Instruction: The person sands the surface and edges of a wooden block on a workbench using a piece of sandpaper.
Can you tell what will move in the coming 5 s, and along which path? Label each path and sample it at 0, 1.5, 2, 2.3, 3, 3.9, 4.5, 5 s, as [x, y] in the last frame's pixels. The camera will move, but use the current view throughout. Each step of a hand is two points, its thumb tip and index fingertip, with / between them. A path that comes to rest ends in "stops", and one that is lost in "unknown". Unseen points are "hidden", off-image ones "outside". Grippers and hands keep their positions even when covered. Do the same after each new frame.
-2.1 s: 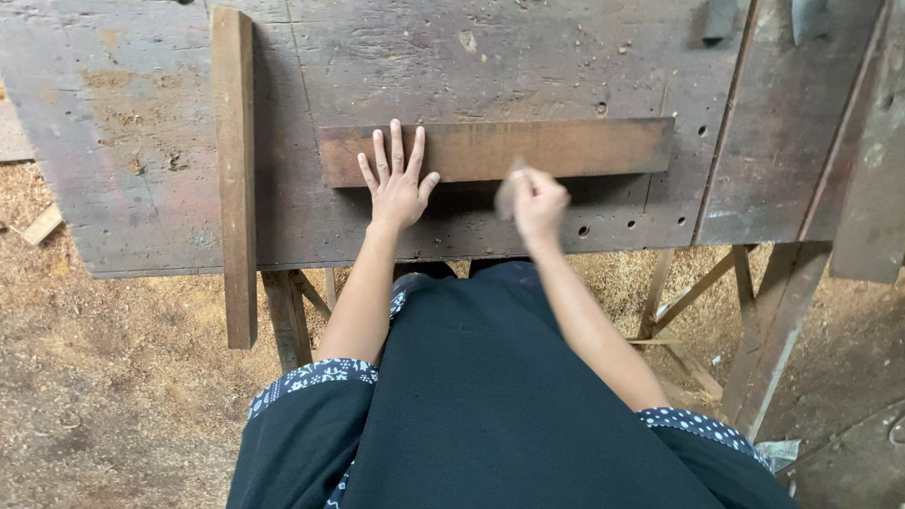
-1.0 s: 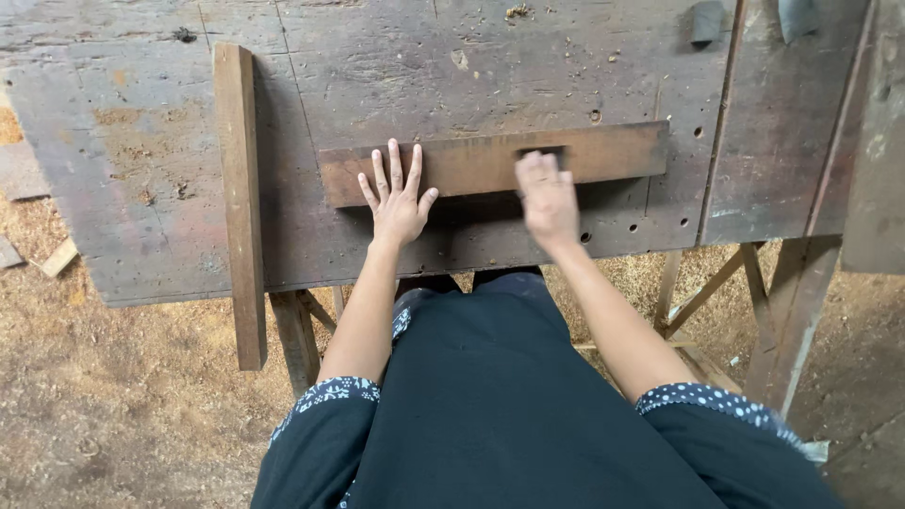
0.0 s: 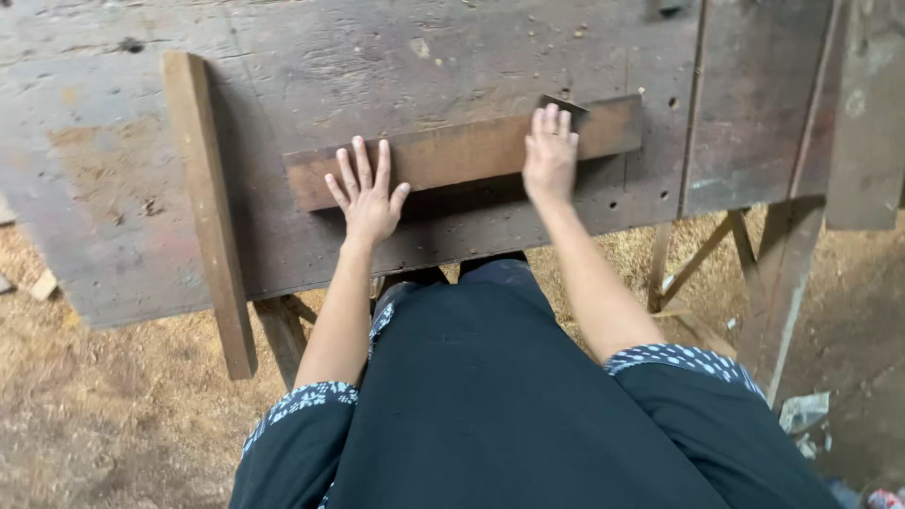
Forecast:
dark piece of sandpaper: [563, 115] [556, 130] [471, 120] [441, 118] [460, 128] [581, 119] [568, 115] [572, 125]
left hand: [407, 187]/[383, 144] [450, 195]/[439, 153] [426, 193]/[401, 156] [421, 192]/[397, 154] [427, 196]/[403, 154] [446, 194]/[430, 150] stops
right hand: [525, 144]/[532, 115] [528, 150]/[538, 122] [459, 155]/[452, 125] [432, 154]/[422, 124] [459, 167]/[444, 142] [554, 144]/[555, 114] [541, 142]/[544, 115] [542, 152]/[546, 124]

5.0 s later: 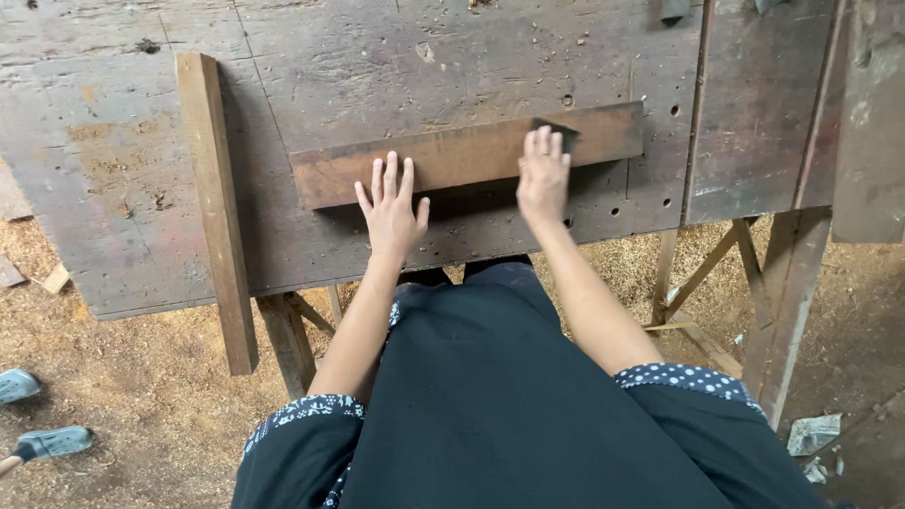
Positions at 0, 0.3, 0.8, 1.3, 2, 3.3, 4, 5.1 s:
dark piece of sandpaper: [554, 136] [599, 150] [601, 153] [625, 132] [501, 147] [445, 114] [483, 105] [403, 111]
left hand: [425, 202]/[407, 159] [425, 204]/[408, 161] [425, 206]/[408, 162] [427, 211]/[413, 167] [419, 202]/[399, 162] [409, 201]/[384, 158] [406, 197]/[382, 157] [375, 194]/[346, 155]
right hand: [524, 162]/[529, 134] [569, 171]/[572, 146] [577, 176]/[586, 152] [600, 155]/[606, 130] [497, 177]/[492, 150] [436, 143]/[430, 114] [462, 138]/[457, 111] [409, 147]/[390, 123]

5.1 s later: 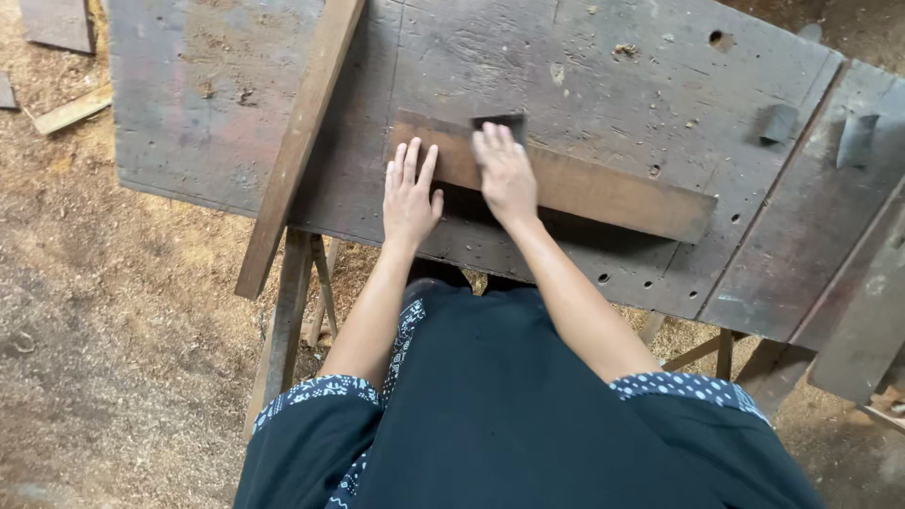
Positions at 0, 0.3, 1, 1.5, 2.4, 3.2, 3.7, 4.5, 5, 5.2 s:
dark piece of sandpaper: [499, 130] [487, 128] [490, 129] [505, 141] [489, 132] [454, 111] [472, 118] [637, 184] [635, 184] [497, 144]
right hand: [489, 164]/[482, 135] [470, 156]/[467, 130] [482, 165]/[473, 137] [492, 172]/[482, 144] [487, 172]/[471, 147] [459, 150]/[439, 124] [471, 155]/[457, 130] [614, 189]/[622, 169] [606, 184]/[611, 167] [483, 172]/[475, 152]

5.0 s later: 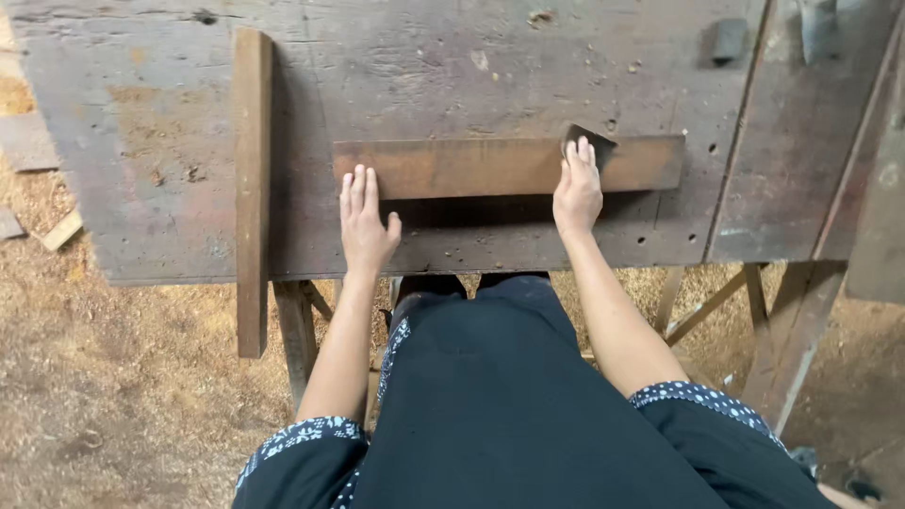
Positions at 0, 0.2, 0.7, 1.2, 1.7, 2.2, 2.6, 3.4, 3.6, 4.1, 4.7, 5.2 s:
dark piece of sandpaper: [588, 146] [439, 145] [390, 130] [402, 133] [516, 145] [579, 159] [494, 152] [405, 147] [589, 159] [613, 182] [371, 145] [423, 151]
left hand: [390, 215]/[367, 168] [385, 215]/[363, 169] [375, 214]/[349, 165] [376, 215]/[349, 165] [378, 215]/[348, 169] [385, 214]/[364, 167] stops
right hand: [559, 153]/[560, 135] [434, 176]/[420, 159] [405, 170]/[384, 148] [416, 164]/[393, 146] [506, 170]/[503, 151] [560, 172]/[554, 160] [488, 176]/[480, 158] [422, 166]/[405, 150] [577, 173]/[574, 156] [590, 195]/[584, 177] [387, 179]/[372, 160] [437, 176]/[422, 158]

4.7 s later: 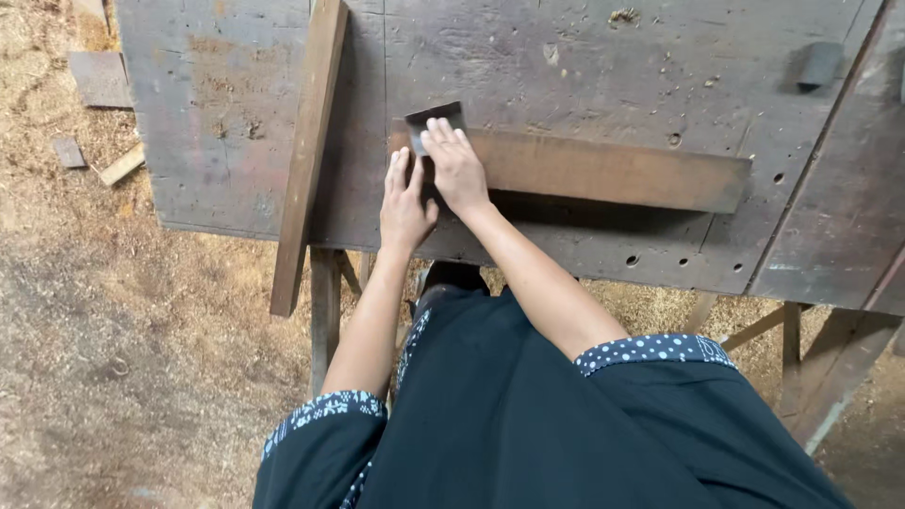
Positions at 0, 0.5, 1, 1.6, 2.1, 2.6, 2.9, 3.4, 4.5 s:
dark piece of sandpaper: [436, 126] [486, 137] [552, 154] [695, 170] [736, 171] [727, 179] [630, 196] [685, 214] [648, 215]
left hand: [429, 203]/[418, 154] [433, 203]/[420, 151] [439, 201]/[426, 151] [431, 209]/[420, 158] [430, 211]/[421, 161] [429, 211]/[421, 160] [471, 214]/[492, 170] [491, 214]/[522, 174] [491, 217]/[527, 172]
right hand: [446, 162]/[434, 141] [496, 164]/[484, 145] [547, 178]/[541, 156] [680, 188]/[670, 178] [706, 185]/[713, 165] [715, 194]/[722, 174] [631, 217]/[623, 194] [663, 224]/[670, 204] [639, 226]/[654, 203]

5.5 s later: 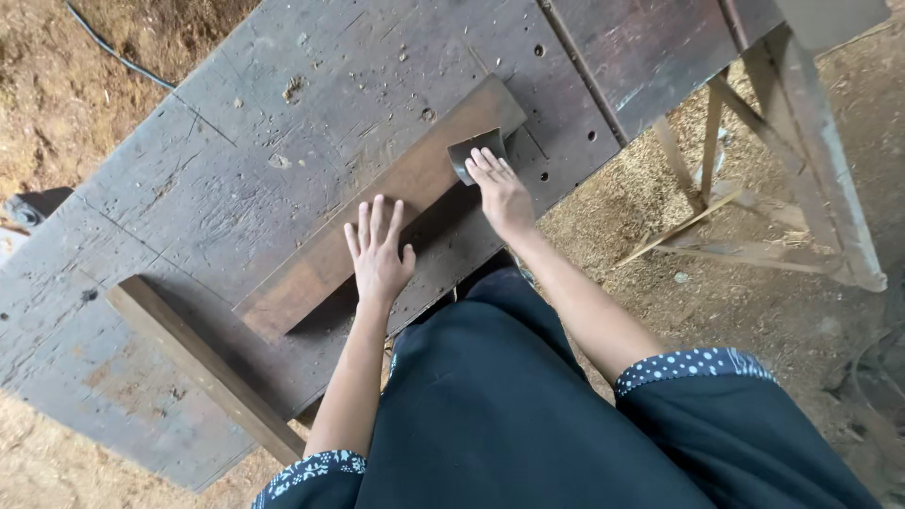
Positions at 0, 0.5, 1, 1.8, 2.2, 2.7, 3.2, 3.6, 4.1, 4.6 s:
wide brown wooden block: [389, 194] [389, 194] [389, 194] [389, 194] [389, 194] [389, 194] [402, 209] [386, 218] [393, 230] [396, 242]
dark piece of sandpaper: [477, 154] [512, 136] [528, 109] [538, 90] [510, 104] [507, 86] [521, 66] [507, 91] [427, 230] [521, 138]
left hand: [408, 249]/[398, 201] [435, 235]/[433, 185] [436, 237]/[435, 187] [389, 258]/[371, 218] [375, 269]/[367, 216] [371, 267]/[367, 216] [397, 262]/[347, 216] [399, 260]/[357, 220] [375, 260]/[373, 239] [399, 265]/[358, 241]
right hand: [488, 164]/[477, 146] [509, 162]/[499, 145] [522, 129]/[514, 111] [530, 112]/[527, 88] [515, 128]/[503, 107] [500, 118]/[490, 107] [511, 91]/[502, 75] [507, 116]/[493, 103] [442, 242]/[422, 231] [503, 168]/[494, 152]

